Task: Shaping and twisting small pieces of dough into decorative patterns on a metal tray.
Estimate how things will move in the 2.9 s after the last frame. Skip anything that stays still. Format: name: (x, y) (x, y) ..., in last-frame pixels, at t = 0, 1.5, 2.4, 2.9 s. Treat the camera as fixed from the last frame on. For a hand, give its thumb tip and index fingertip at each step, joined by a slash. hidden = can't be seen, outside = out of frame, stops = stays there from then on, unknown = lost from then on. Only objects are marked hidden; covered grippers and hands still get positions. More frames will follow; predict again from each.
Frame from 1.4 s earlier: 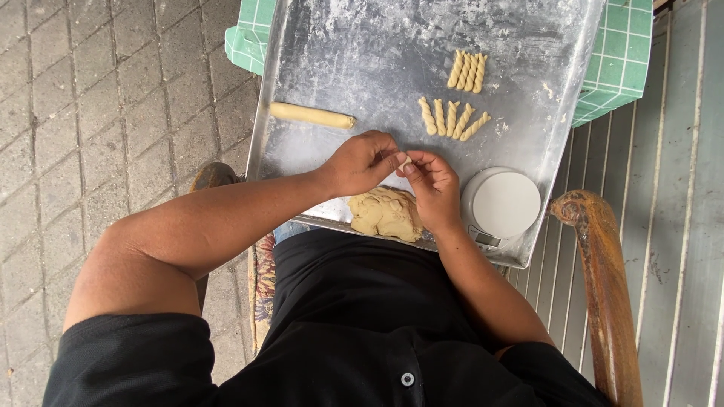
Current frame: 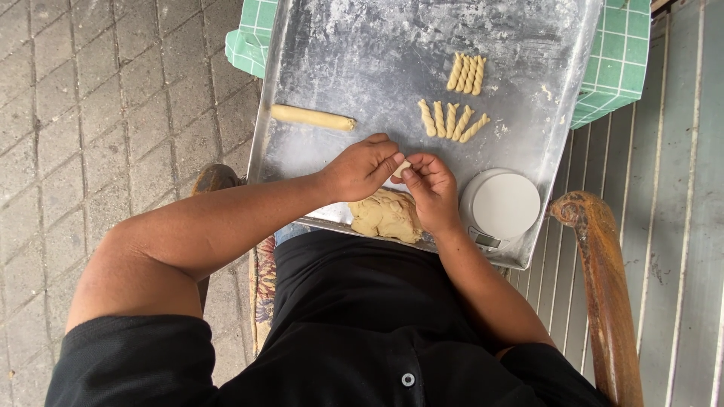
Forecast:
left hand: (400, 156)/(388, 172) (402, 162)/(387, 166) (401, 162)/(402, 159) (401, 171)/(400, 167)

